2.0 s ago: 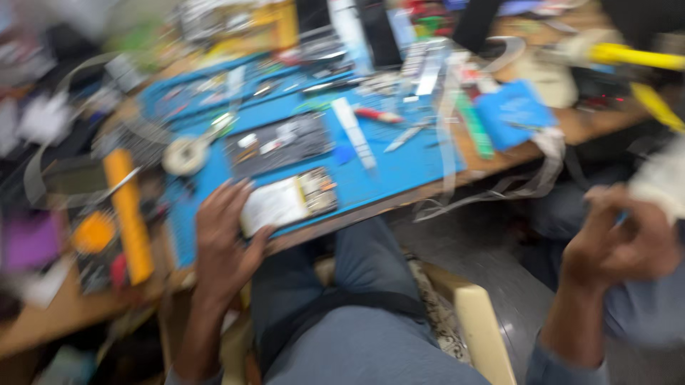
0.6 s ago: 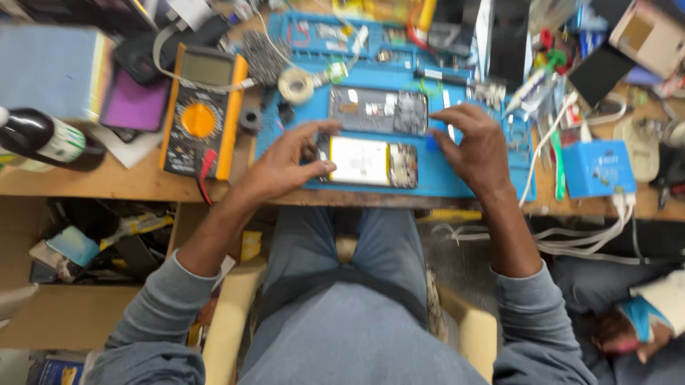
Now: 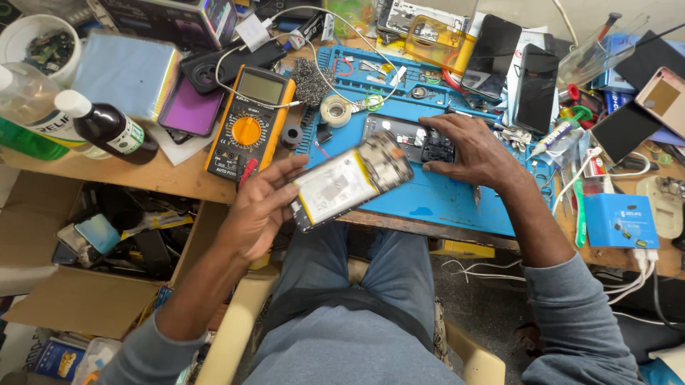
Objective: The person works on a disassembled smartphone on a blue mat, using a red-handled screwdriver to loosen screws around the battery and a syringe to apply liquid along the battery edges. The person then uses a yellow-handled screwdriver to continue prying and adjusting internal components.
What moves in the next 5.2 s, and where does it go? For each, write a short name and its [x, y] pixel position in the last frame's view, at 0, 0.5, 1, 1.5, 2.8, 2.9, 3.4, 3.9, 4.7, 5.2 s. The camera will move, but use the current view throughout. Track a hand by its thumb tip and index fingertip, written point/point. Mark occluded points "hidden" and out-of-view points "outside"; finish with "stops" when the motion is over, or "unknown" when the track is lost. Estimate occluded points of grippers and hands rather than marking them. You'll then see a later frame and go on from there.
opened smartphone with white battery: [349, 180] [321, 209] [341, 200] [245, 200] [388, 171] stops
dark grey phone back cover: [411, 141] [406, 83] [376, 74] stops
red-handled screwdriver: [503, 160] [503, 160] [503, 160] [503, 160] [503, 160] [503, 160] [503, 160] [503, 160] [470, 164] [465, 166]
left hand: [298, 191]/[308, 163] [311, 257]/[310, 216] [334, 233]/[330, 200] [251, 228]/[237, 194] [327, 194]/[304, 147] [348, 199]/[336, 146] [383, 194]/[384, 144] [383, 193]/[384, 141] [408, 210]/[414, 182] [406, 213]/[409, 187]
right hand: [429, 171]/[421, 120] [427, 116]/[425, 58] unknown

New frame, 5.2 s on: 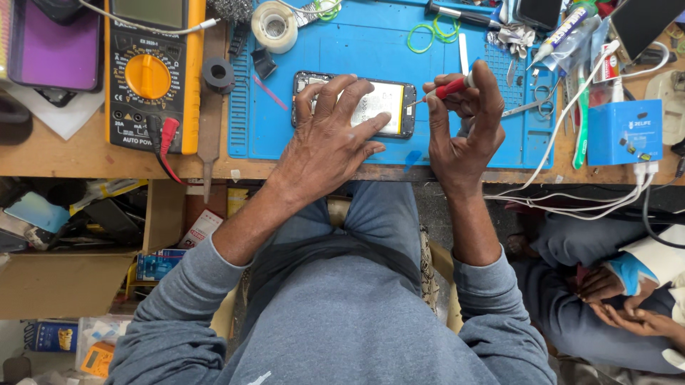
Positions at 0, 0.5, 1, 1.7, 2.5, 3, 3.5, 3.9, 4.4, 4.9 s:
red-handled screwdriver: [449, 89] [434, 80] [445, 67] [436, 75] [441, 77] [447, 73] [461, 75] [511, 96] [495, 97] [482, 87]
left hand: [382, 155]/[383, 121] [382, 143]/[388, 112] [437, 89]/[448, 28] [435, 98]/[455, 19] [426, 101]/[435, 53] [404, 96]/[407, 96] [404, 102]/[405, 98] [359, 2]/outside outside [378, 103]/[383, 56]
right hand: [429, 99]/[481, 67] [413, 89]/[447, 56] [422, 78]/[452, 34] [420, 83]/[447, 41] [429, 87]/[455, 35] [427, 94]/[461, 38] [439, 84]/[504, 34] [485, 91]/[568, 76] [470, 96]/[545, 79] [459, 92]/[526, 70]

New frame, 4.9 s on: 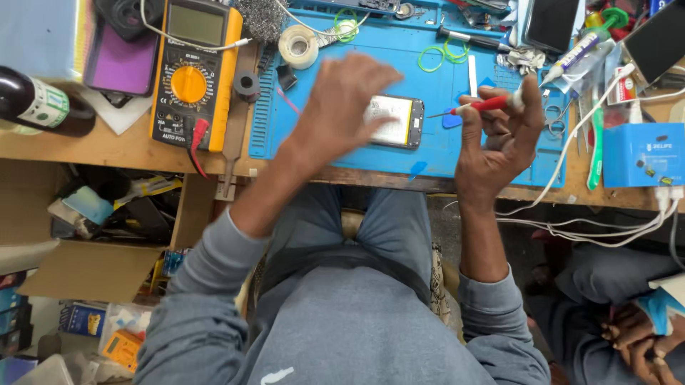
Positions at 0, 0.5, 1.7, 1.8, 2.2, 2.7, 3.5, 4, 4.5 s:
red-handled screwdriver: [487, 104] [464, 106] [453, 82] [453, 82] [454, 81] [454, 85] [467, 86] [522, 112] [517, 116]
left hand: [389, 117]/[394, 74] [402, 155]/[398, 75] [448, 103]/[460, 35] [452, 105]/[465, 37] [451, 108]/[468, 37] [448, 115]/[460, 60] [417, 108]/[422, 104] [417, 107]/[417, 107] [419, 100]/[421, 92]
right hand: [468, 108]/[531, 88] [446, 113]/[497, 83] [439, 93]/[459, 48] [439, 91]/[457, 48] [443, 92]/[462, 52] [443, 94]/[462, 53] [450, 94]/[492, 54] [499, 112]/[578, 95] [496, 120]/[569, 103]

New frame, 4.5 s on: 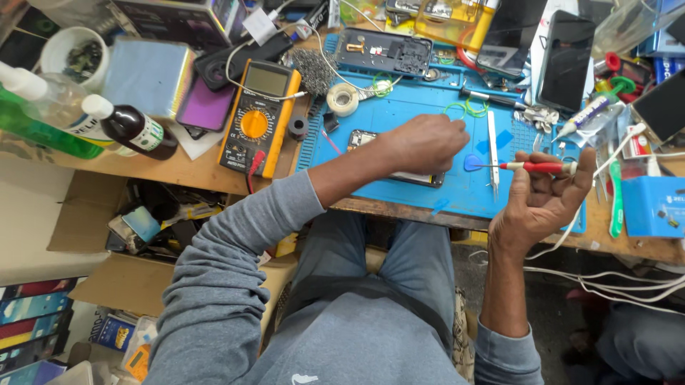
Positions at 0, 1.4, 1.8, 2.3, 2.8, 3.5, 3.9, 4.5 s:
red-handled screwdriver: [537, 167] [476, 137] [464, 133] [464, 123] [465, 123] [468, 124] [468, 127] [476, 131]
left hand: [445, 149]/[447, 142] [411, 186]/[429, 138] [410, 184]/[429, 137] [459, 138]/[461, 95] [464, 143]/[472, 93] [464, 145]/[475, 98] [443, 141]/[447, 136] [440, 148]/[442, 145]
right hand: [518, 170]/[586, 157] [465, 141]/[499, 113] [450, 139]/[474, 109] [455, 133]/[470, 99] [455, 132]/[466, 98] [459, 132]/[476, 97] [461, 133]/[476, 102] [468, 135]/[494, 106]

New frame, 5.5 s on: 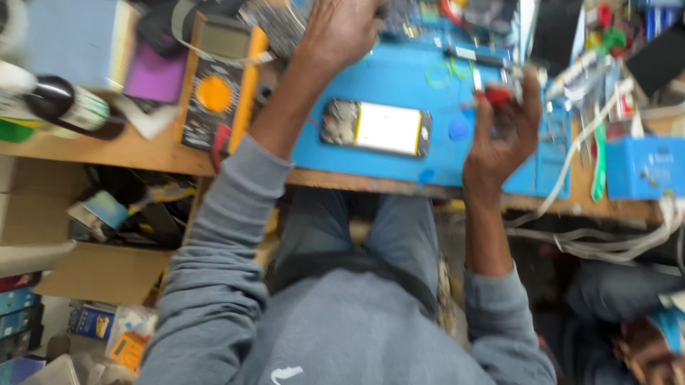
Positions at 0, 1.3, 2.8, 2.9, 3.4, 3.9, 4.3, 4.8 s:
red-handled screwdriver: [496, 96] [456, 82] [456, 80] [463, 80] [446, 92] stops
left hand: [381, 26]/[382, 10] [413, 138]/[430, 91] [383, 154]/[402, 96] [392, 152]/[413, 97] [395, 155]/[414, 101] [393, 155]/[414, 102] [397, 149]/[417, 99] [417, 104]/[427, 100]
right hand: [480, 101]/[524, 77] [432, 93]/[458, 51] [437, 93]/[454, 59] [438, 82]/[461, 72] [443, 93]/[453, 89] [442, 101]/[454, 87] [434, 100]/[441, 93] [444, 98]/[434, 85]

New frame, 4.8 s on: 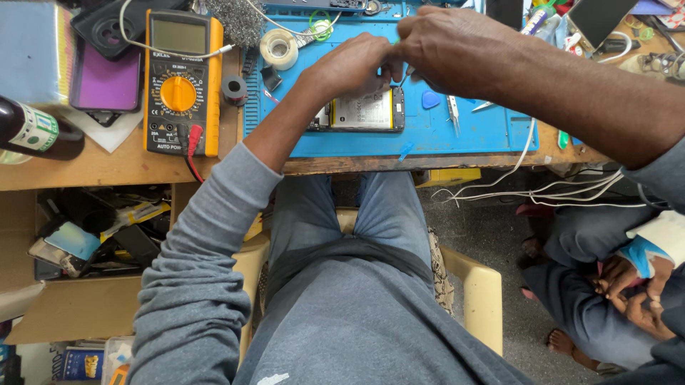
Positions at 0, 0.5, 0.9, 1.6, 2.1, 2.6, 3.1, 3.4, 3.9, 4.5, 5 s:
red-handled screwdriver: [411, 68] [414, 73] [410, 76] [403, 82] [482, 100] [484, 94] [443, 87] [435, 83] [426, 80] [423, 75] [416, 71]
left hand: [385, 82]/[394, 78] [390, 91]/[393, 81] [392, 88]/[394, 82] [395, 86]/[400, 77] [401, 77]/[399, 70] outside [370, 132]/[381, 75] [370, 131]/[375, 76] [372, 130]/[376, 75] [380, 124]/[387, 70] [415, 88]/[411, 49]
right hand: [412, 71]/[400, 60] [413, 70]/[421, 63] [404, 68]/[400, 54] [405, 88]/[409, 67] [449, 102]/[470, 88] [449, 101]/[512, 78] [418, 97]/[472, 63] [411, 95]/[459, 62] [402, 90]/[447, 54] [409, 93]/[425, 46] [403, 80]/[411, 45]

